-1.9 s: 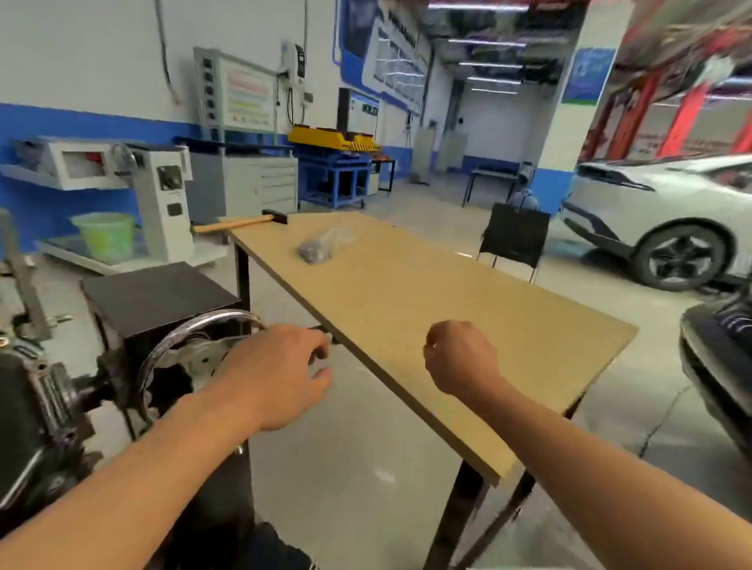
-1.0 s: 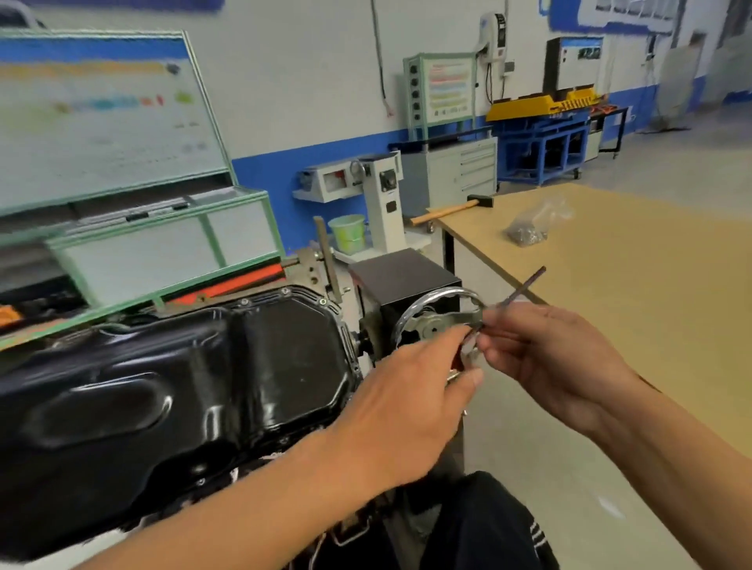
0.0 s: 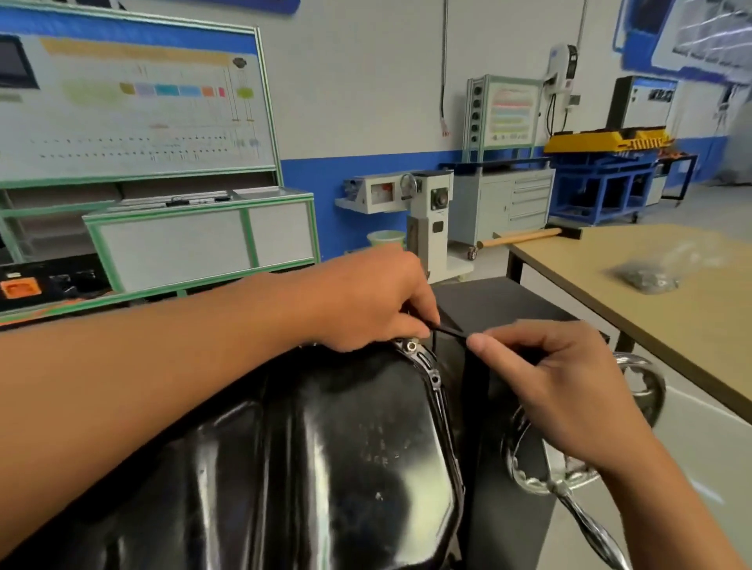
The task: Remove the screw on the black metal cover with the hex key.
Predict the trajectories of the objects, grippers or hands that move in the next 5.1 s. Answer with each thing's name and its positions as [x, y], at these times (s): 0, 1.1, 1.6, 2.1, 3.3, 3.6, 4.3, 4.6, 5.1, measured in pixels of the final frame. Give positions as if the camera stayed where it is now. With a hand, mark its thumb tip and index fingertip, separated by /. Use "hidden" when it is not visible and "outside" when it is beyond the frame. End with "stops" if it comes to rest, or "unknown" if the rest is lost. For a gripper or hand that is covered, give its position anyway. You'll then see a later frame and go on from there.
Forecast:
black L-shaped hex key: [452, 333] [446, 365] [442, 374] [450, 350] [434, 283] [410, 296] [402, 318] [402, 336] [402, 323]
left hand: [432, 331]/[446, 325] [426, 348]/[441, 342] [422, 351]/[437, 348] [436, 350]/[438, 347] [448, 316]/[425, 334] [388, 304]/[384, 311] [377, 311]/[380, 307] [374, 326]/[374, 321] [372, 324]/[373, 319]
right hand: [471, 345]/[463, 352] [467, 378]/[453, 381] [454, 389]/[436, 409] [462, 352]/[479, 378] [431, 252]/[431, 252] [429, 301]/[432, 302] [427, 331]/[446, 347] [419, 350]/[437, 360] [422, 332]/[438, 339]

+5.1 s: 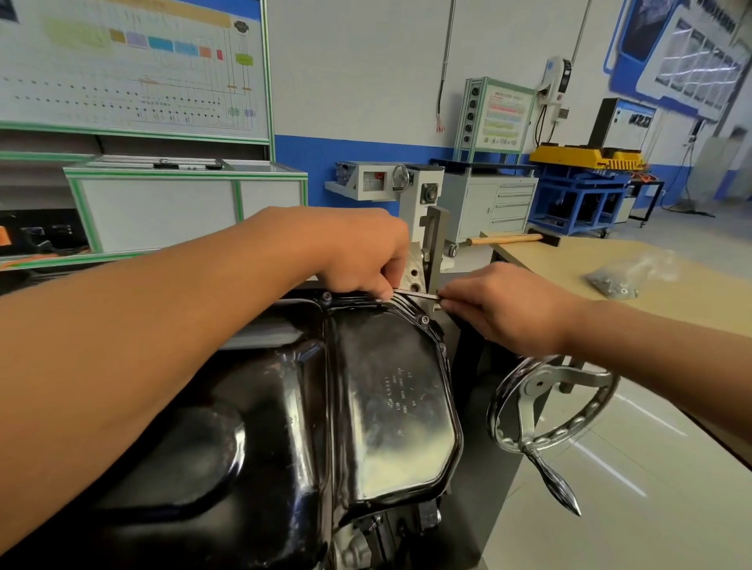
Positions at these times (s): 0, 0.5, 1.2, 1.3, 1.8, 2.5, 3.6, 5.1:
black L-shaped hex key: [418, 295] [418, 288] [438, 282] [432, 258] [403, 240] [355, 239] [355, 236] [325, 235]
left hand: [392, 293]/[393, 290] [402, 294]/[385, 295] [437, 277]/[395, 281] [429, 263]/[391, 276] [403, 258]/[391, 264] [336, 206]/[335, 213] [372, 184]/[382, 201] [328, 178]/[325, 190]
right hand: [438, 303]/[447, 311] [445, 291]/[451, 282] [445, 290]/[437, 252] [434, 267]/[434, 243] [406, 223]/[388, 185] [347, 257]/[383, 283] [331, 271]/[346, 296] [316, 265]/[338, 298]

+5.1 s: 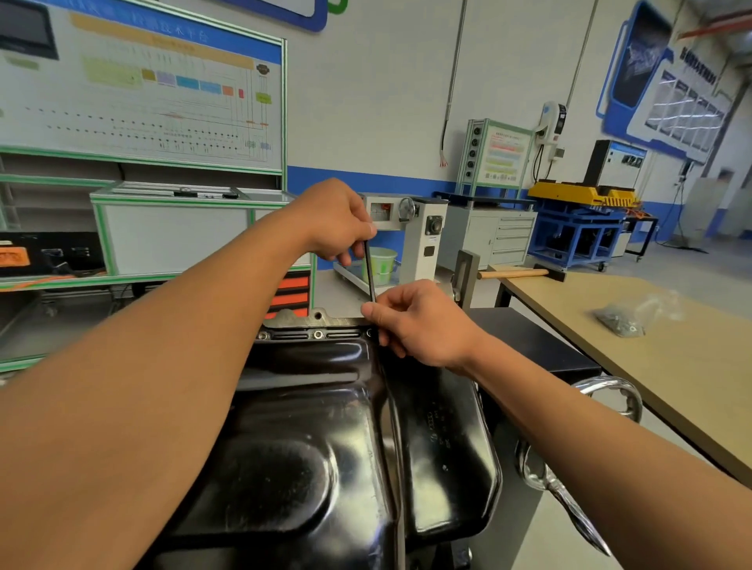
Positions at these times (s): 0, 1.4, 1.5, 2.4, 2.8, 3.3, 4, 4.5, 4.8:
black L-shaped hex key: [370, 276] [311, 268] [318, 255] [337, 277] [328, 279] [311, 279] [314, 276] [320, 277] [326, 281]
left hand: [373, 225]/[369, 235] [281, 225]/[272, 244] [303, 194]/[303, 209] [348, 245]/[354, 230] [332, 244]/[338, 234] [303, 239]/[314, 232] [297, 233]/[310, 229] [312, 235]/[330, 232] [333, 239]/[356, 238]
right hand: [363, 304]/[384, 336] [343, 290]/[366, 310] [329, 301]/[352, 322] [317, 314]/[337, 334] [318, 313]/[336, 335] [302, 319]/[325, 335] [309, 315]/[331, 337] [304, 318]/[329, 335] [308, 317]/[325, 328]

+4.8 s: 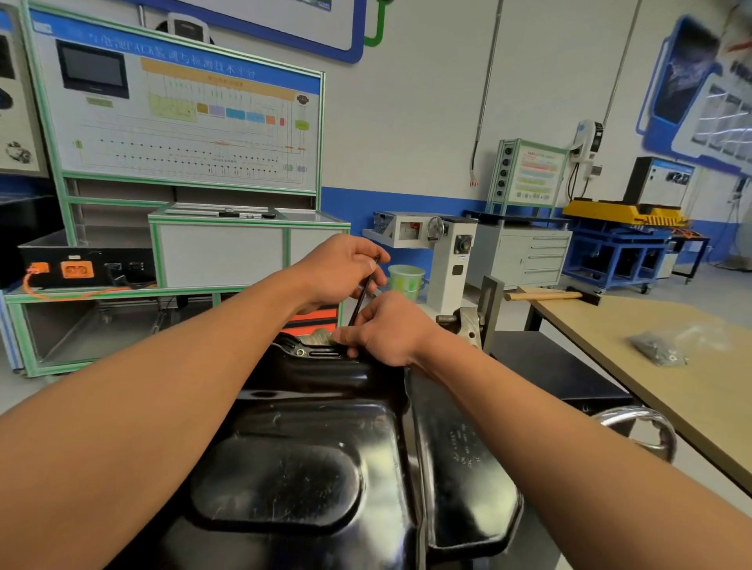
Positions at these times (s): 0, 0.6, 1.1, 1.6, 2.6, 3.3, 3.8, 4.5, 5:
black L-shaped hex key: [358, 303] [355, 304] [357, 296] [355, 301] [359, 300] [343, 301] [354, 302] [379, 300] [382, 303]
left hand: [366, 265]/[387, 264] [350, 265]/[365, 265] [353, 257]/[366, 254] [351, 262]/[365, 259] [359, 259]/[375, 257] [332, 257]/[346, 259] [349, 258]/[364, 254] [386, 272]/[399, 259] [394, 272]/[408, 260]
right hand: [342, 336]/[357, 347] [335, 338]/[358, 352] [345, 320]/[354, 351] [343, 331]/[356, 354] [346, 334]/[356, 345] [338, 338]/[360, 352] [340, 339]/[366, 351] [344, 330]/[372, 345] [349, 329]/[380, 348]

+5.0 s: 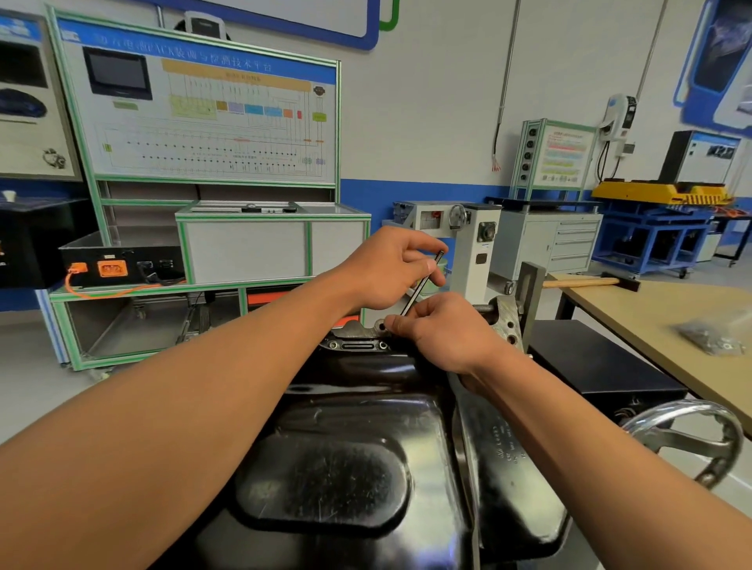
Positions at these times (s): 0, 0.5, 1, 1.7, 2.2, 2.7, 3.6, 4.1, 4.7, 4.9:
black L-shaped hex key: [416, 293] [420, 293] [408, 289] [403, 292] [374, 288] [338, 337] [326, 328] [342, 281] [359, 293] [361, 291]
left hand: [427, 260]/[442, 247] [428, 265]/[443, 251] [412, 258]/[428, 245] [410, 254]/[425, 253] [368, 247]/[375, 252] [306, 332]/[285, 335] [282, 316]/[289, 319] [342, 234]/[346, 228] [379, 257]/[387, 246] [382, 256]/[389, 245]
right hand: [383, 320]/[417, 339] [384, 326]/[423, 337] [380, 325]/[410, 338] [380, 323]/[403, 333] [375, 320]/[401, 333] [362, 341]/[380, 351] [353, 334]/[387, 356] [333, 315]/[351, 338] [328, 326]/[360, 344] [330, 324]/[360, 342]

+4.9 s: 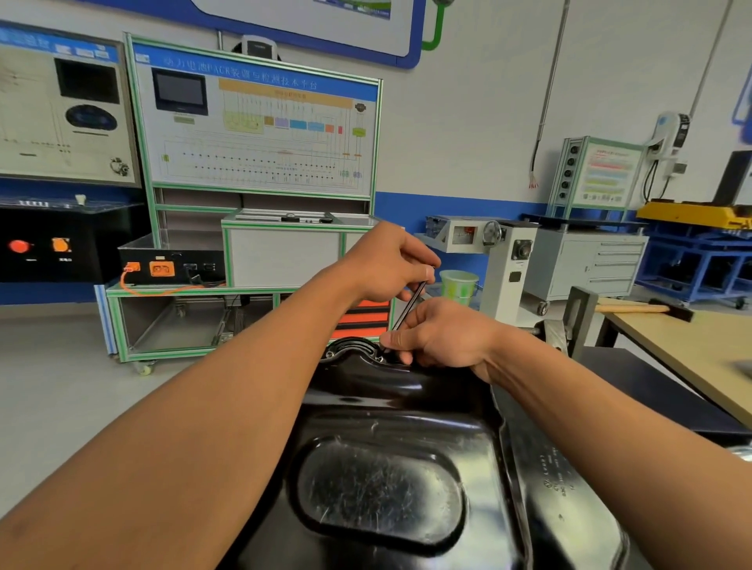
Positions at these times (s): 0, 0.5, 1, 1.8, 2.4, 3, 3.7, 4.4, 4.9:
black L-shaped hex key: [409, 307] [406, 309] [397, 308] [329, 312] [361, 288] [364, 310] [363, 323] [335, 306] [302, 333]
left hand: [430, 274]/[436, 263] [423, 273]/[433, 261] [409, 271]/[422, 272] [292, 296]/[304, 289] [339, 327]/[341, 328] [337, 341]/[335, 342] [338, 347]/[341, 346] [339, 345]/[331, 347] [317, 329]/[306, 334]
right hand: [378, 337]/[409, 358] [379, 338]/[405, 358] [385, 343]/[397, 352] [362, 334]/[388, 349] [342, 307]/[350, 315] [374, 293]/[374, 303] [393, 298]/[384, 309] [345, 268]/[339, 280] [258, 292]/[274, 304]

